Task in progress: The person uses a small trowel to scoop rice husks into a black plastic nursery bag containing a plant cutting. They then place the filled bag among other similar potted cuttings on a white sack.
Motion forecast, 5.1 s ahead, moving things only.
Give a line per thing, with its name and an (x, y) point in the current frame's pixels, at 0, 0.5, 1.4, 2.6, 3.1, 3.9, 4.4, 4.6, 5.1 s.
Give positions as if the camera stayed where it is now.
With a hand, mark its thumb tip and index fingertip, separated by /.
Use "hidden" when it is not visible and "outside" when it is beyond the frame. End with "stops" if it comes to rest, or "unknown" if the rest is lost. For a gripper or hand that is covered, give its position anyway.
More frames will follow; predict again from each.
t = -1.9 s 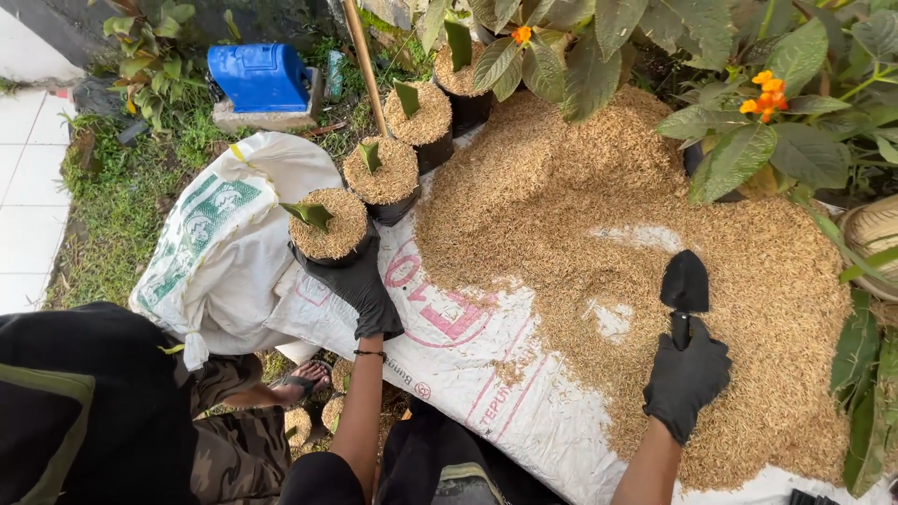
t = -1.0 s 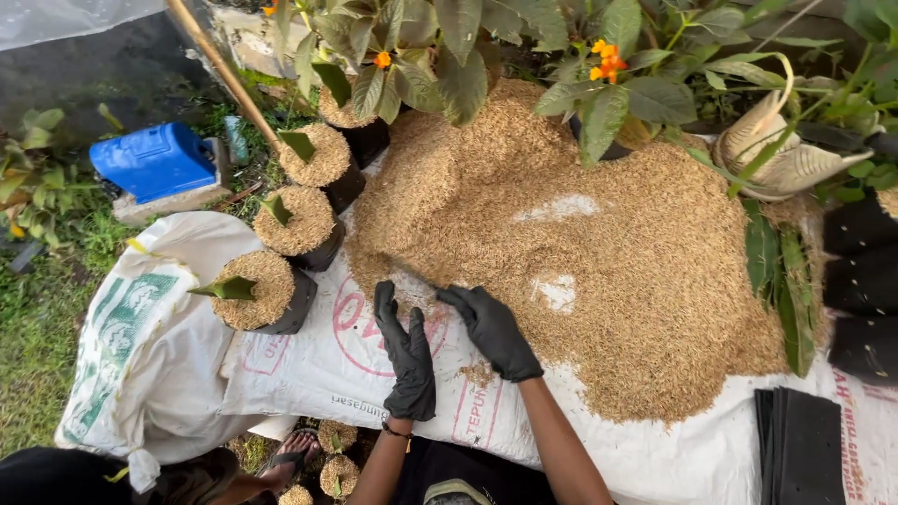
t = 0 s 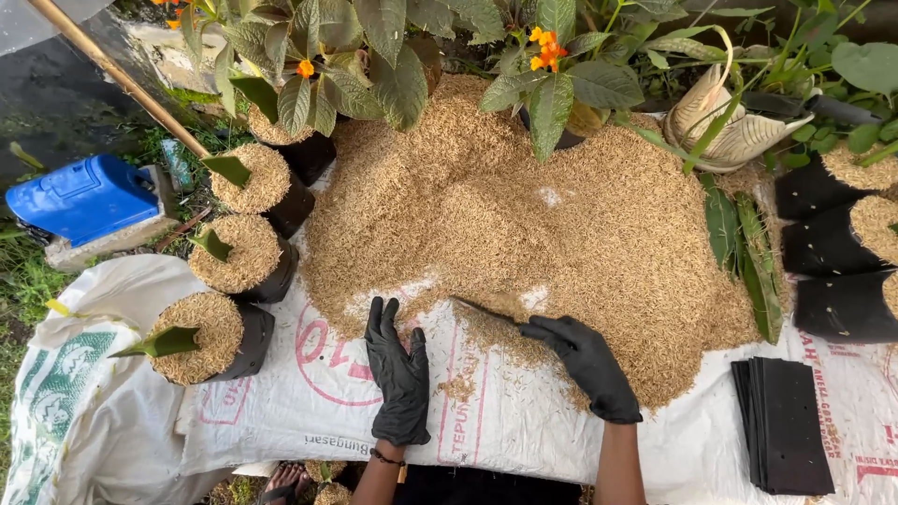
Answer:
small black trowel: (502, 317) (525, 268) (408, 271) (481, 271) (486, 292) (570, 287) (604, 246) stops
black plastic nursery bag: (790, 425) (790, 425) (790, 425) (790, 425) (790, 425) (790, 425) (790, 425) (790, 425) (803, 395)
left hand: (413, 330)/(392, 302) (416, 329)/(396, 301) (429, 333)/(402, 302) (436, 332)/(424, 300) (435, 302)/(402, 269) (477, 299)/(474, 266) (498, 317)/(510, 290) (509, 326)/(526, 302) (518, 308)/(537, 294)
right hand: (542, 335)/(525, 325) (563, 295)/(547, 279) (443, 295)/(431, 284) (520, 289)/(508, 276) (525, 320)/(509, 308) (617, 298)/(598, 291) (646, 293)/(650, 275) (761, 361)/(775, 348) (792, 412)/(803, 395)

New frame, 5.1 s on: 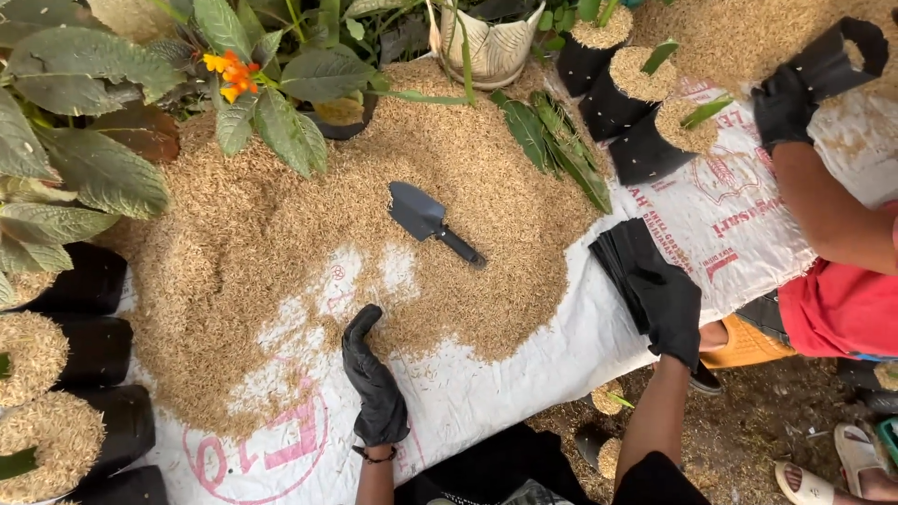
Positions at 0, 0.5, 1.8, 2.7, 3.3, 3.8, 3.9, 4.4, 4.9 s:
black plastic nursery bag: (634, 264) (567, 234) (357, 302) (367, 314) (374, 320) (394, 304) (386, 307) (388, 301) (388, 295)
left hand: (355, 345)/(373, 316) (372, 336)/(371, 320) (337, 313)/(295, 279) (333, 315)/(307, 291) (353, 330)/(371, 341) (356, 316)/(362, 293) (352, 319)/(357, 293) (353, 327)/(352, 290) (353, 328)/(349, 285)
right hand: (633, 281)/(637, 262) (599, 265)/(595, 256) (380, 282)/(379, 284) (368, 291)/(381, 267) (386, 295)/(390, 264) (352, 326)/(350, 307) (342, 322)/(341, 302) (359, 323)/(355, 295) (372, 334)/(361, 300)

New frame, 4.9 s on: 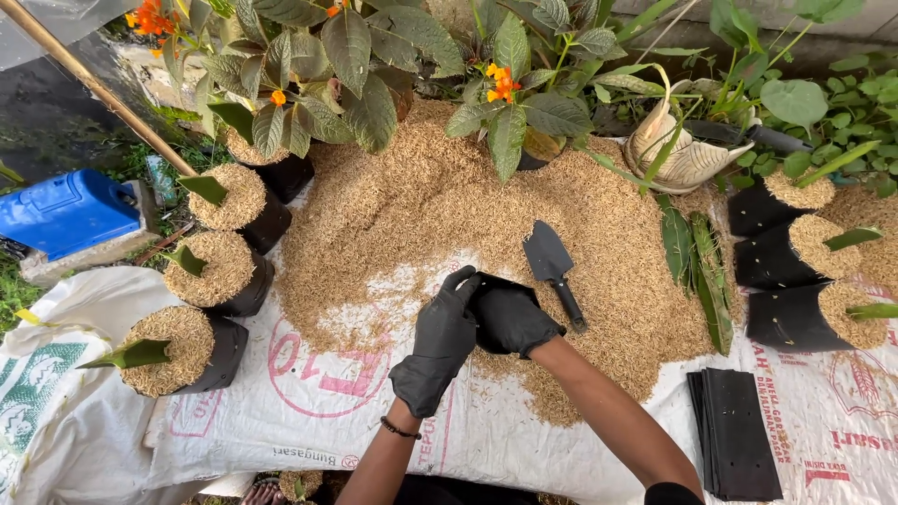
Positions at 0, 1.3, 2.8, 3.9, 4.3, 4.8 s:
black plastic nursery bag: (500, 306) (491, 302) (479, 303) (482, 305) (488, 306) (489, 303)
left hand: (463, 314)/(480, 279) (466, 314)/(476, 281) (454, 314)/(468, 278) (460, 313)/(465, 273) (468, 315)/(470, 278) (480, 304)/(467, 273)
right hand: (464, 331)/(469, 299) (459, 304)/(469, 287) (448, 297)/(457, 293) (470, 297)/(476, 301) (504, 279)/(504, 274) (531, 290)/(549, 266)

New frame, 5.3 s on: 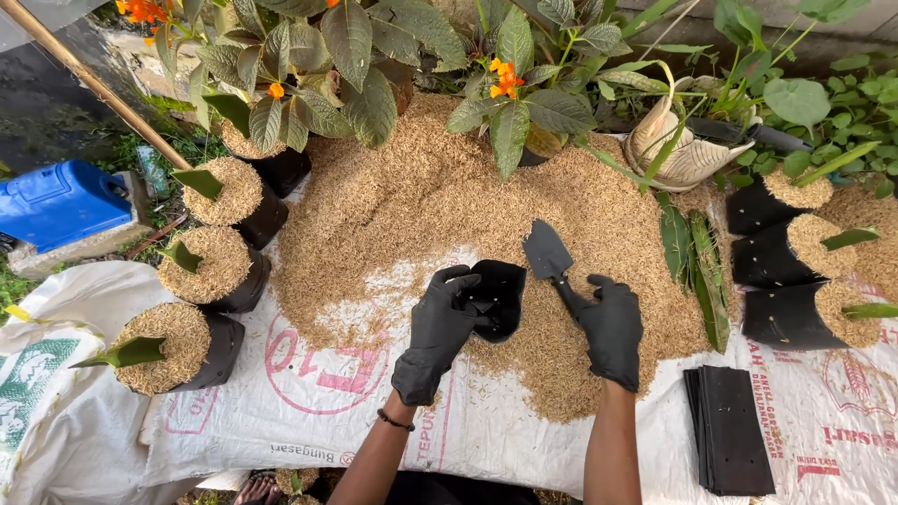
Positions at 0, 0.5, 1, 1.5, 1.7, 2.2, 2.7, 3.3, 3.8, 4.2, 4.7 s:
small black trowel: (554, 265) (607, 269) (531, 231) (529, 229) (544, 233) (561, 271) (544, 300) (523, 303) (525, 299) (511, 293) (515, 298)
left hand: (483, 300)/(480, 279) (464, 305)/(473, 278) (465, 304)/(474, 277) (466, 300)/(476, 274) (469, 304)/(479, 274) (472, 300)/(481, 269) (469, 300)/(482, 268) (464, 300)/(476, 268) (463, 305)/(477, 266) stops
right hand: (574, 298)/(583, 283) (634, 273)/(652, 273) (551, 238)/(563, 242) (569, 244)/(573, 247) (590, 248)/(592, 250) (620, 278)/(622, 275) (586, 305)/(598, 299) (534, 301)/(545, 295) (529, 306)/(538, 302) (522, 302)/(530, 296) (522, 304)/(530, 297)

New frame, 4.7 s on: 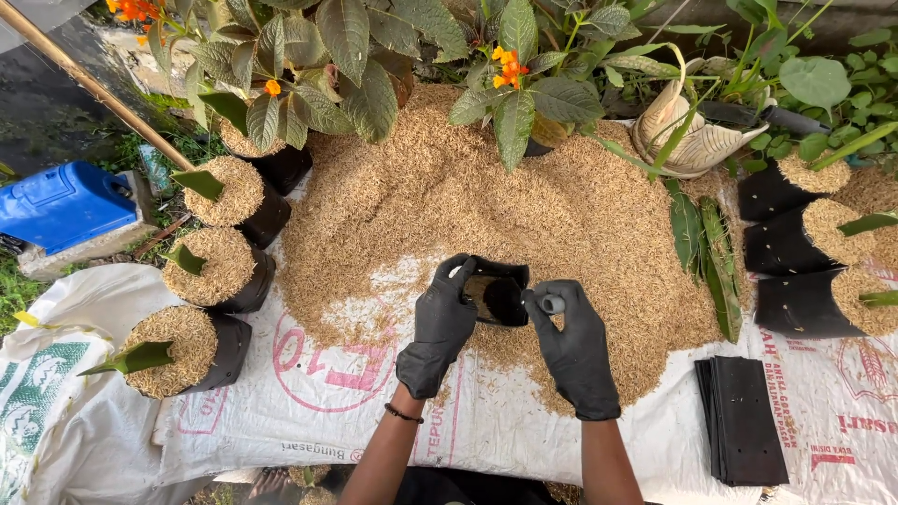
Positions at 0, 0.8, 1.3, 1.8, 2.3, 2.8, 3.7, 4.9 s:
small black trowel: (522, 302) (531, 295) (520, 298) (526, 302) (535, 289) (636, 264) (521, 231) (565, 296)
left hand: (464, 300)/(476, 262) (467, 305)/(483, 263) (472, 301)/(481, 262) (491, 330)/(491, 309) (492, 335)/(447, 245) (482, 331)/(463, 255) stops
right hand: (529, 300)/(537, 292) (531, 294)/(539, 289) (523, 294)/(529, 285) (539, 300)/(542, 286) (550, 297)/(555, 285) (673, 273)/(689, 284) (550, 234)/(556, 232) (624, 297)/(622, 290)

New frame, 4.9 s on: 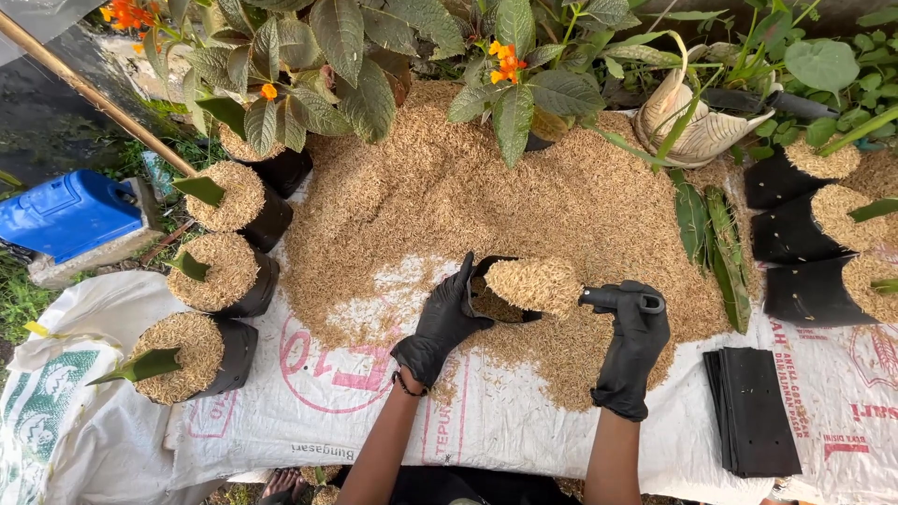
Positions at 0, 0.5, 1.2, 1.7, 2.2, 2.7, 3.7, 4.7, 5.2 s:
small black trowel: (568, 292) (545, 294) (538, 292) (534, 294) (523, 297) (527, 286) (529, 285) (527, 293) (628, 221)
left hand: (488, 325)/(467, 253) (494, 324)/(474, 260) (491, 324)/(469, 256) (487, 320)/(451, 257) (470, 281)/(472, 259) (495, 326)/(491, 299) (464, 289)/(483, 284) (486, 301)/(467, 245) (488, 323)/(460, 255)
right hand: (628, 292)/(626, 285) (571, 291)/(581, 286) (552, 292)/(563, 288) (549, 293)/(557, 287) (542, 304)/(549, 291) (554, 293)/(558, 282) (549, 288)/(554, 276) (553, 296)/(556, 284) (655, 232)/(667, 228)

